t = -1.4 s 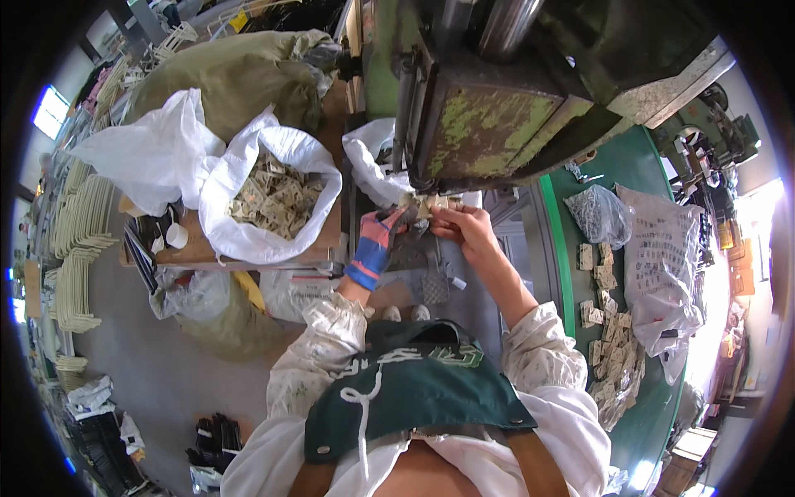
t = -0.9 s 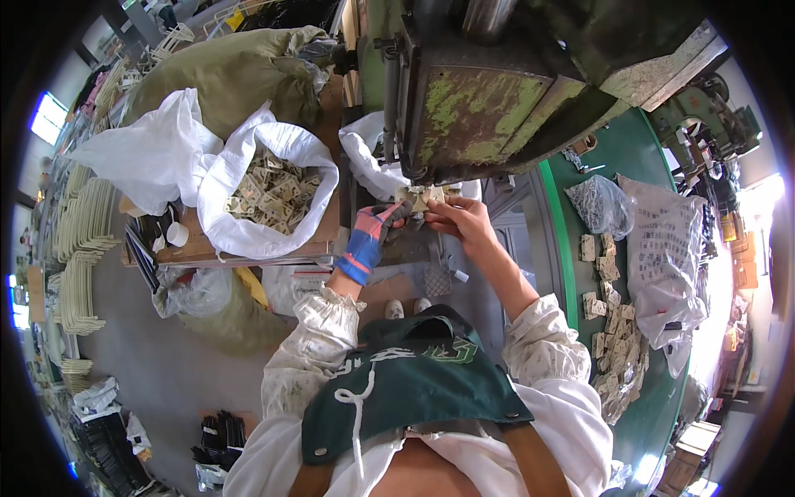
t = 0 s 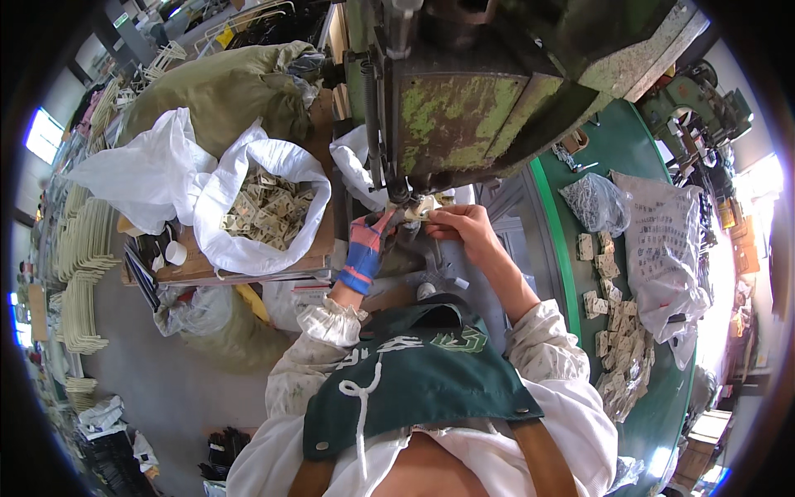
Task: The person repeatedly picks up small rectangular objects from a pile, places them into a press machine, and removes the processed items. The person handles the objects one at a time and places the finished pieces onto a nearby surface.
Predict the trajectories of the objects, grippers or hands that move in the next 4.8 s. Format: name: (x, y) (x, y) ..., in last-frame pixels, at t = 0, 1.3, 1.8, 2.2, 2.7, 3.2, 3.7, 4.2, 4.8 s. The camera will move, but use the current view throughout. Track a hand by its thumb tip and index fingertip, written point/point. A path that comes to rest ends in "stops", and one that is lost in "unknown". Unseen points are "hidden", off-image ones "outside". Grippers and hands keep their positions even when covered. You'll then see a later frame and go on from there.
beige perforated metal plate: (585, 246) (585, 246) (585, 246) (585, 246) (537, 235) (426, 257) (413, 254) (392, 248) (423, 209)
left hand: (388, 214)/(391, 219) (403, 224)/(402, 229) (385, 240)/(386, 217) (304, 236)/(318, 234) (432, 272)/(439, 274) (402, 265)/(402, 277) (393, 263)/(395, 275) (371, 257)/(376, 270) (402, 230)/(403, 209)
right hand: (434, 215)/(430, 217) (440, 210)/(437, 212) (456, 219)/(448, 217) (565, 276)/(566, 272) (535, 254)/(543, 239) (434, 195)/(430, 191) (455, 207)/(451, 203) (427, 224)/(421, 214) (441, 198)/(440, 195)

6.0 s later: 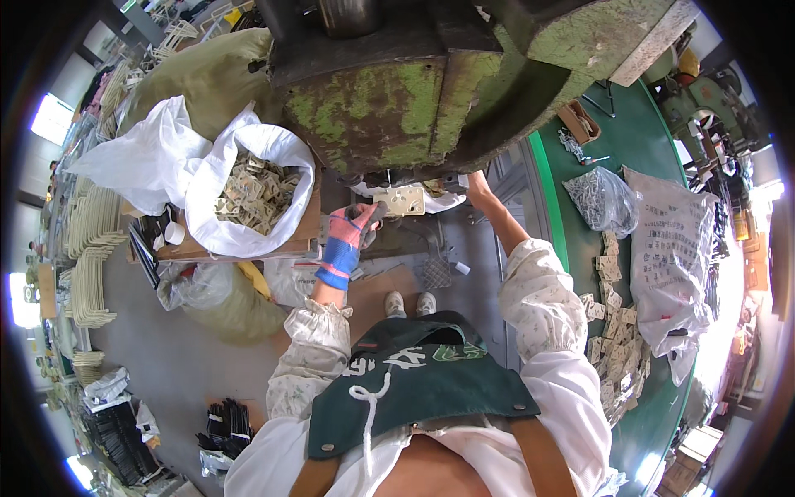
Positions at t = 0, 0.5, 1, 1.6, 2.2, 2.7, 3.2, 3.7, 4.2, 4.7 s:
beige perforated metal plate: (399, 200) (392, 203) (386, 196) (395, 199) (404, 203) (375, 215) (360, 220) (363, 216) (388, 226) (346, 212)
small brass latch piece: hidden hidden hidden hidden hidden hidden hidden hidden (411, 238) (387, 202)
left hand: (375, 204)/(373, 221) (379, 204)/(379, 217) (379, 206)/(383, 216) (385, 204)/(386, 213) (383, 202)/(377, 204) (357, 223)/(360, 225) (342, 235)/(347, 235) (345, 234)/(349, 234) (376, 252)/(377, 253) (334, 241)/(336, 236)
right hand: (445, 170)/(445, 173) (414, 203)/(413, 195) (404, 217)/(392, 206) (421, 205)/(419, 190) (431, 200)/(428, 204) (430, 188)/(432, 184) (431, 185)/(429, 178) (428, 195)/(423, 195) (388, 252)/(384, 240) (396, 202)/(395, 197)

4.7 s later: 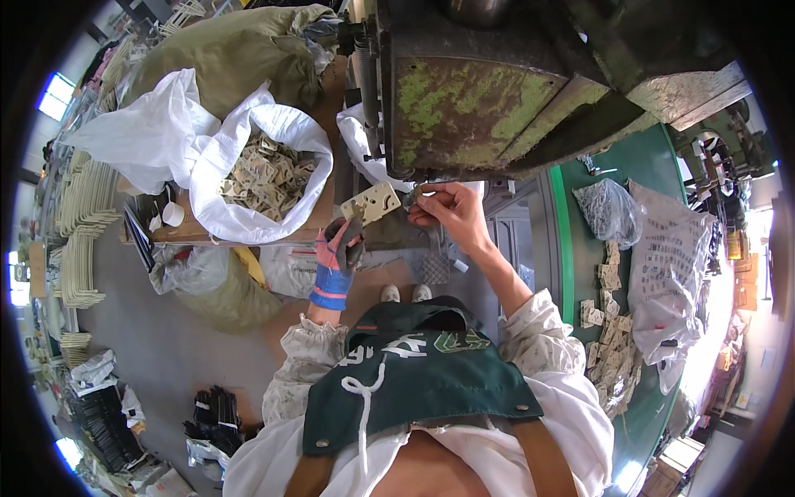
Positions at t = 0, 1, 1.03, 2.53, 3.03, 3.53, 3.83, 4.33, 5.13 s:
beige perforated metal plate: (371, 204) (403, 198) (403, 198) (397, 196) (404, 196) (408, 198) (412, 194) (414, 194) (421, 191)
left hand: (353, 233)/(354, 227) (381, 206)/(384, 204) (381, 209)/(384, 203) (371, 215)/(377, 205) (377, 212)/(381, 204) (383, 203)/(382, 207) (385, 202)/(387, 207) (378, 197)/(385, 200) (391, 198)/(396, 197)
right hand: (425, 197)/(422, 192) (438, 189)/(431, 190) (439, 187)/(433, 188) (462, 174)/(459, 173) (421, 187)/(423, 179) (439, 197)/(443, 189) (427, 200)/(433, 196) (416, 203)/(433, 200) (428, 198)/(445, 203)

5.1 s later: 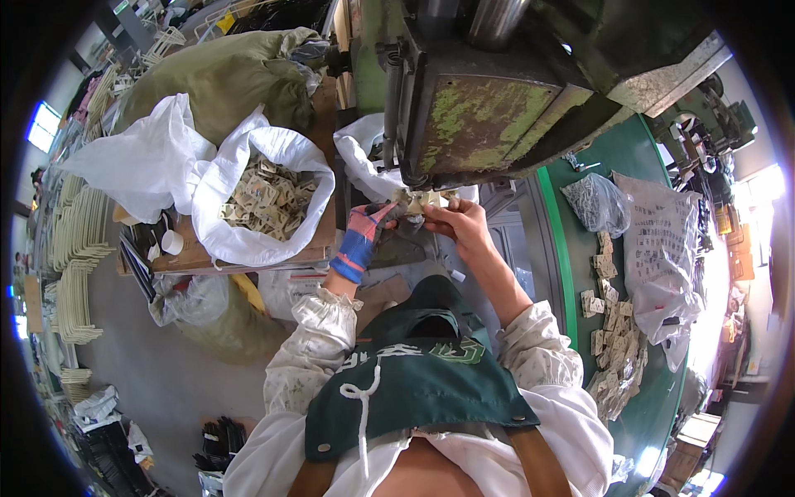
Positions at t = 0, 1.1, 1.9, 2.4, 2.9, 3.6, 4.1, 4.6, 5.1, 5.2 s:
beige perforated metal plate: (421, 201) (422, 200) (424, 201) (421, 206) (428, 198) (304, 214) hidden hidden hidden hidden
beige perforated metal plate: (605, 242) (605, 242) (605, 242) (605, 242) (605, 242) (605, 242) (602, 244) (592, 244) (564, 237) (526, 252)
left hand: (393, 211)/(397, 210) (396, 209)/(398, 202) (403, 218)/(407, 209) (404, 215)/(407, 224) (404, 208)/(404, 218) (324, 244)/(317, 226) (363, 243)/(359, 232) (417, 248)/(419, 240) (497, 264)/(496, 256) (489, 262)/(488, 254)
right hand: (429, 208)/(445, 210) (444, 204)/(444, 196) (445, 203)/(443, 198) (443, 203)/(442, 198) (445, 201)/(443, 197) (455, 261)/(458, 233) (597, 251)/(609, 249) (581, 254)/(595, 245) (554, 253)/(565, 233) (518, 267)/(523, 243)

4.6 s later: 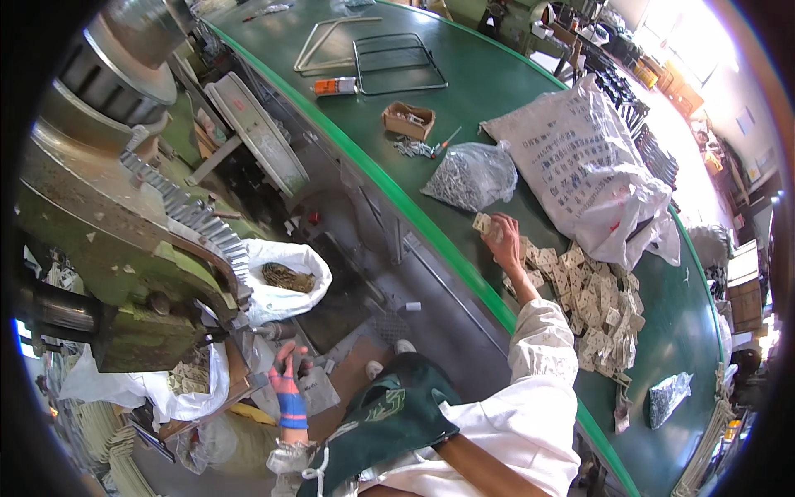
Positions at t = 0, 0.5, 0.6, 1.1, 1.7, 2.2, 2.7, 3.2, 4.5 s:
beige perforated metal plate: (487, 225) (411, 268) (363, 320) (294, 374) (279, 374) (283, 378) (234, 385) (246, 339) (237, 345)
small brass latch piece: hidden hidden hidden hidden (298, 285) (281, 305) (262, 328) hidden hidden
left hand: (291, 355)/(293, 345) (369, 329)/(368, 318) (362, 330)/(361, 321) (300, 379)/(306, 375) (284, 373)/(299, 372) (283, 371)/(298, 353) (246, 382)/(258, 377) (262, 335)/(257, 327) (251, 335)/(266, 336)
right hand: (486, 239)/(496, 220) (431, 277)/(423, 255) (392, 319)/(373, 300) (300, 278)/(302, 277) (304, 284)/(303, 281) (307, 361)/(292, 358) (261, 326)/(265, 323) (261, 315)/(275, 307) (262, 328)/(263, 319)

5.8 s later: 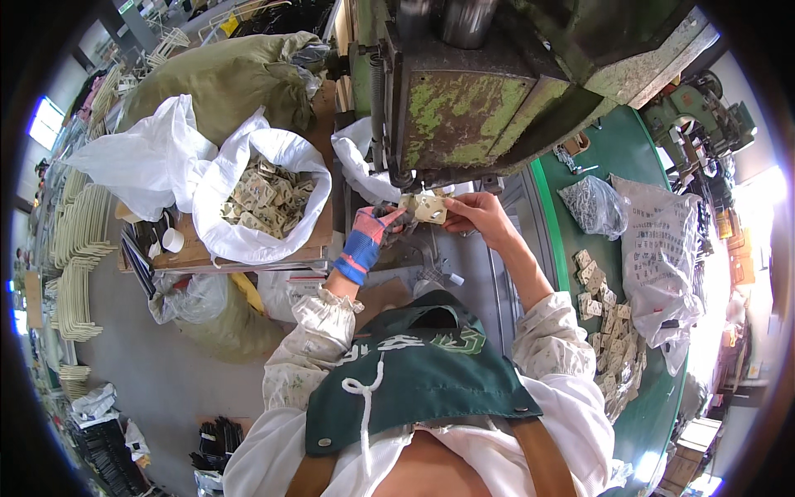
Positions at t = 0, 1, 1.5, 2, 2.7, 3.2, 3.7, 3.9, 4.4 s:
beige perforated metal plate: (425, 207) (374, 242) (385, 228) (389, 225) (374, 215) (372, 209) (376, 206) (398, 205) (400, 203)
small brass latch piece: hidden hidden hidden hidden (426, 222) (419, 223) (409, 210) stops
left hand: (401, 208)/(402, 214) (357, 252)/(361, 258) (367, 237)/(375, 246) (370, 233)/(374, 242) (359, 229)/(364, 235) (353, 224)/(358, 233) (358, 219)/(363, 232) (375, 214)/(382, 221) (384, 219)/(382, 219)
right hand: (449, 199)/(445, 205) (436, 184)/(434, 175) (444, 190)/(447, 170) (451, 191)/(448, 184) (433, 212)/(427, 207) (427, 219)/(425, 214) (415, 206)/(420, 209) (416, 210)/(423, 206) (420, 211)/(425, 208)

